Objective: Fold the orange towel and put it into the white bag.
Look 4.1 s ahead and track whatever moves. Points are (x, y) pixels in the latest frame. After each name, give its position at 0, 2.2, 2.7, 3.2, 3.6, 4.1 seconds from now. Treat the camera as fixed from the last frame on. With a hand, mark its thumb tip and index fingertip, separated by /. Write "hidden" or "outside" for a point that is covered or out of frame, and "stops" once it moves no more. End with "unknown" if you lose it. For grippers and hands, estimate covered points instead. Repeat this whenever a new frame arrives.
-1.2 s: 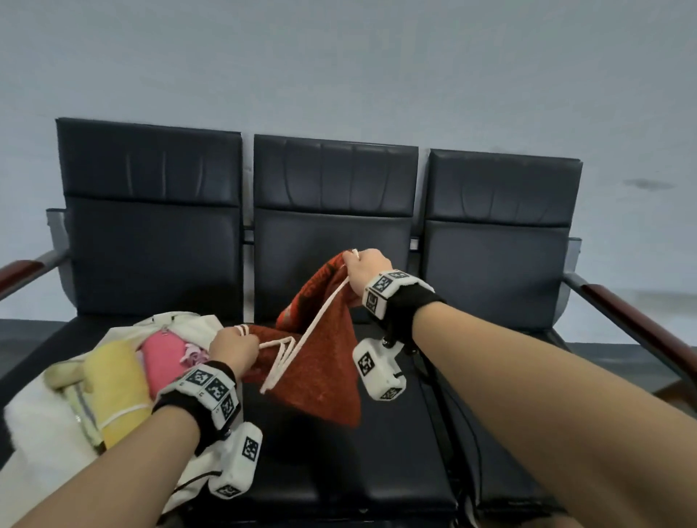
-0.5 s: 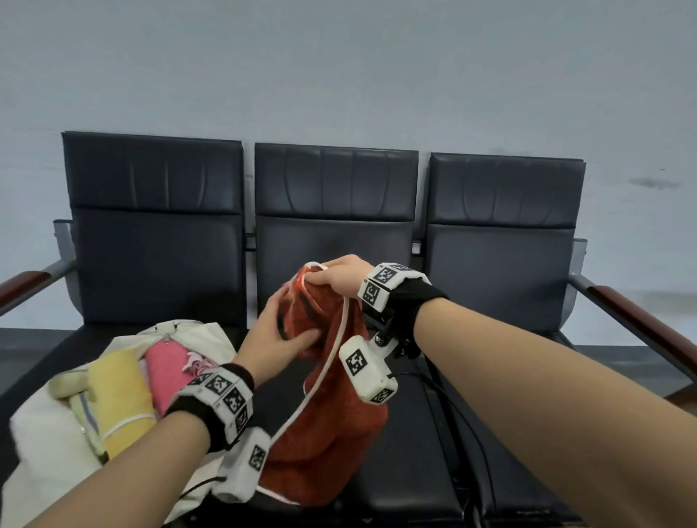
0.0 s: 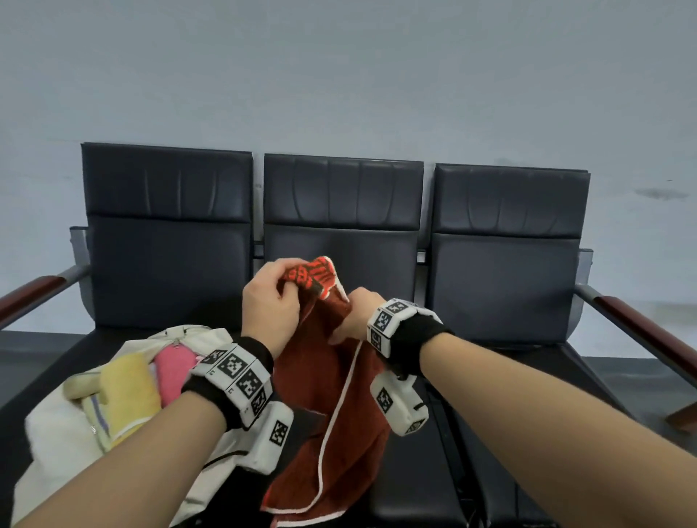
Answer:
orange towel: (327, 397) (317, 370) (322, 385) (323, 401) (329, 406) (333, 404)
left hand: (289, 284)/(306, 268) (303, 316)/(304, 304) (276, 323)/(273, 312) (253, 303)/(258, 301) (225, 309)/(235, 310) (224, 316)/(220, 339)
right hand: (325, 340)/(338, 320) (325, 317)/(339, 320) (355, 303)/(356, 310) (391, 322)/(394, 334) (406, 308)/(412, 328) (415, 305)/(431, 323)

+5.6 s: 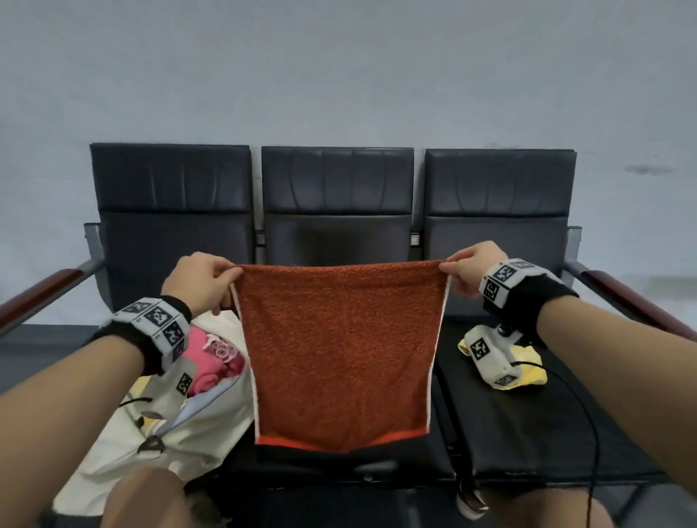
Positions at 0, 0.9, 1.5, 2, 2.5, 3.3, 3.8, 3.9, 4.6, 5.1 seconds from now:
orange towel: (342, 354) (342, 339) (336, 404) (324, 417) (327, 409) (354, 384) (353, 388) (352, 390) (340, 388) (342, 389)
left hand: (237, 267)/(240, 277) (259, 332)/(264, 329) (279, 439)/(271, 453) (275, 433)/(275, 427) (277, 423)/(273, 420) (362, 431)/(368, 405) (353, 479)/(349, 451) (347, 482)/(348, 453) (323, 433)/(328, 431) (324, 437)/(328, 433)
right hand: (443, 265)/(443, 266) (418, 316)/(413, 315) (396, 406)/(403, 410) (291, 359)/(303, 356) (283, 355)/(294, 354) (372, 338)/(374, 338) (370, 419)/(371, 419) (367, 439)/(367, 437) (356, 439)/(353, 435) (354, 470)/(351, 462)

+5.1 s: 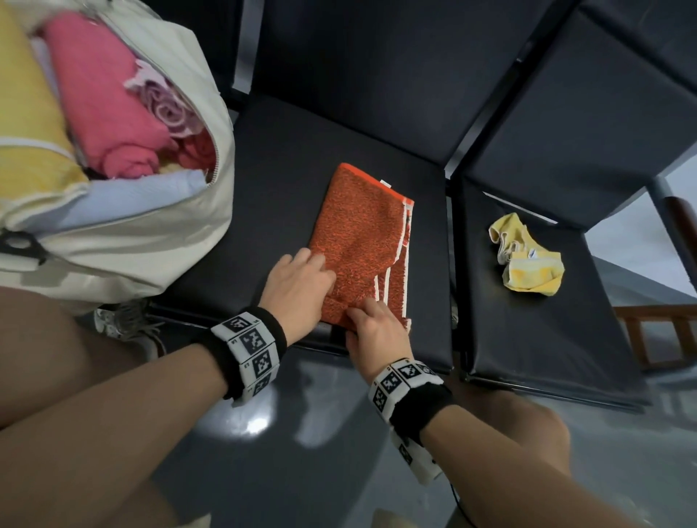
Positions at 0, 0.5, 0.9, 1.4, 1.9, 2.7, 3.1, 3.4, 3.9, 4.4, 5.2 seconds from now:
orange towel: (363, 245) (361, 243) (355, 251) (358, 249) (365, 256) (359, 264) (352, 261) (347, 266) (353, 278) (348, 276) (349, 294)
left hand: (322, 297)/(329, 295) (330, 316)/(337, 305) (328, 318)/(335, 310) (328, 321)/(337, 302) (323, 336)/(335, 315) (325, 328)/(331, 309) (333, 319)/(327, 314) (344, 309)/(338, 299) (337, 324)/(342, 303) (334, 321)/(336, 301) (332, 319)/(337, 296)
right hand: (351, 343)/(349, 334) (351, 323)/(346, 311) (347, 317)/(341, 311) (347, 334)/(348, 316) (345, 318)/(345, 315) (354, 335)/(344, 319) (348, 343)/(347, 317) (351, 332)/(343, 311) (347, 332)/(349, 313) (342, 328)/(344, 320) (344, 332)/(343, 317)

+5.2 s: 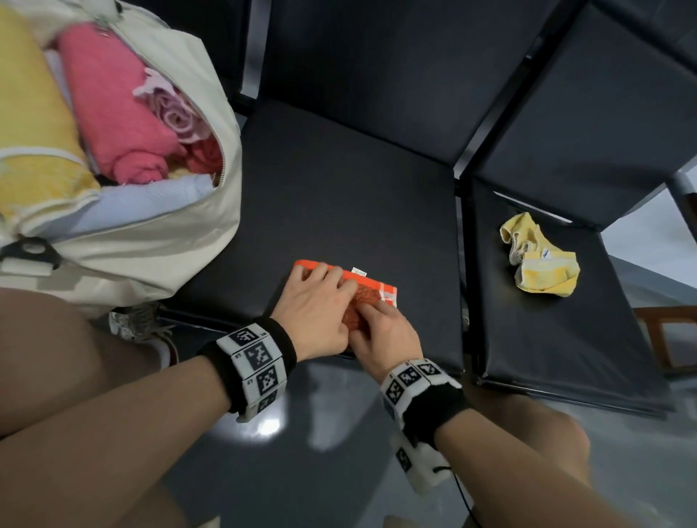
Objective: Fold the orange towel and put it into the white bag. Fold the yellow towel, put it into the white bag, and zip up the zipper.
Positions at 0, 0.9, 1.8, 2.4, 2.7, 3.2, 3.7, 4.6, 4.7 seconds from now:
orange towel: (357, 296) (352, 309) (335, 311) (219, 127) (47, 8) (112, 79) (169, 102) (218, 114) (211, 97)
left hand: (340, 321)/(345, 298) (343, 303)/(336, 287) (344, 275)/(326, 293) (238, 142)/(189, 76) (51, 3)/outside (99, 61)/(53, 27) (172, 140)/(154, 103) (230, 151)/(202, 104) (225, 132)/(205, 93)
right hand: (352, 334)/(352, 319) (360, 351)/(359, 312) (332, 324)/(344, 284) (224, 160)/(251, 162) (37, 32)/(91, 45) (171, 102)/(192, 74) (229, 47)/(243, 82) (320, 150)/(326, 159) (358, 166)/(362, 172)

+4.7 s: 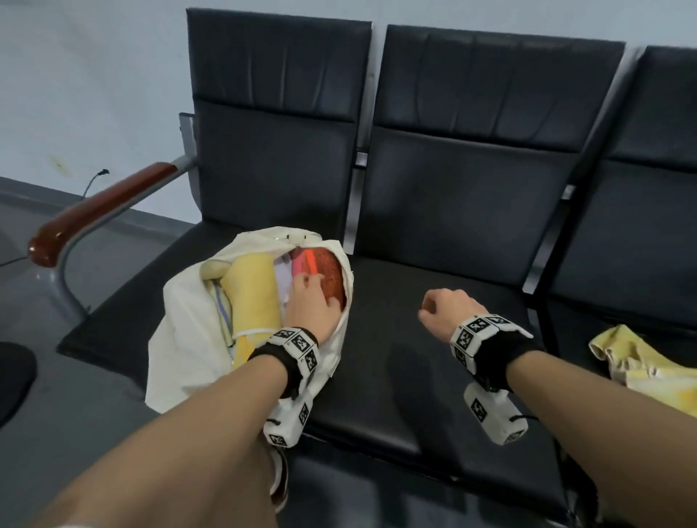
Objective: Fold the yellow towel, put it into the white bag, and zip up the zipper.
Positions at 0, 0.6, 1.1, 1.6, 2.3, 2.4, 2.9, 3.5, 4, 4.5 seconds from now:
yellow towel: (647, 367) (647, 367) (653, 374) (637, 417) (532, 321) (527, 309) (635, 373) (645, 343) (552, 378) (542, 385)
left hand: (332, 297)/(321, 276) (554, 328)/(555, 296) (597, 406)/(598, 379) (589, 410)/(581, 377) (579, 303)/(558, 288) (533, 291)/(520, 287) (556, 228)/(560, 212) outside (629, 241)/(651, 263) (530, 297)/(565, 324)
right hand: (417, 309)/(421, 313) (607, 358)/(606, 356) (625, 415)/(634, 380) (609, 434)/(608, 428) outside outside outside outside (687, 260)/(607, 318) outside/(689, 271)

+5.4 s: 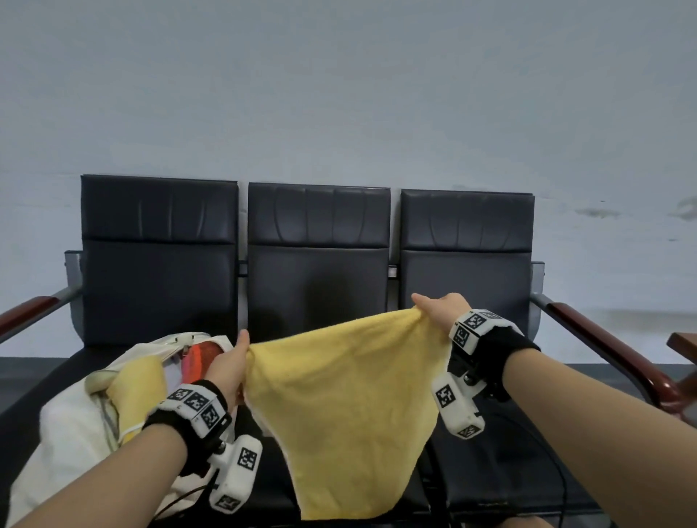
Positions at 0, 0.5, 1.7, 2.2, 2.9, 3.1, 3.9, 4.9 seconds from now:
yellow towel: (346, 408) (348, 409) (327, 399) (333, 292) (324, 428) (316, 432) (297, 449) (325, 418)
left hand: (248, 326)/(257, 359) (258, 348)/(258, 358) (243, 317)/(241, 313) (252, 248)/(257, 248) (255, 479)/(247, 483) (257, 495)/(243, 502) (232, 494)/(212, 492) (334, 468)/(340, 452)
right hand: (413, 293)/(432, 305) (407, 322)/(421, 327) (418, 317)/(425, 318) (419, 256)/(419, 257) (373, 417)/(373, 423) (318, 398)/(323, 402) (263, 386)/(268, 388) (360, 365)/(356, 365)

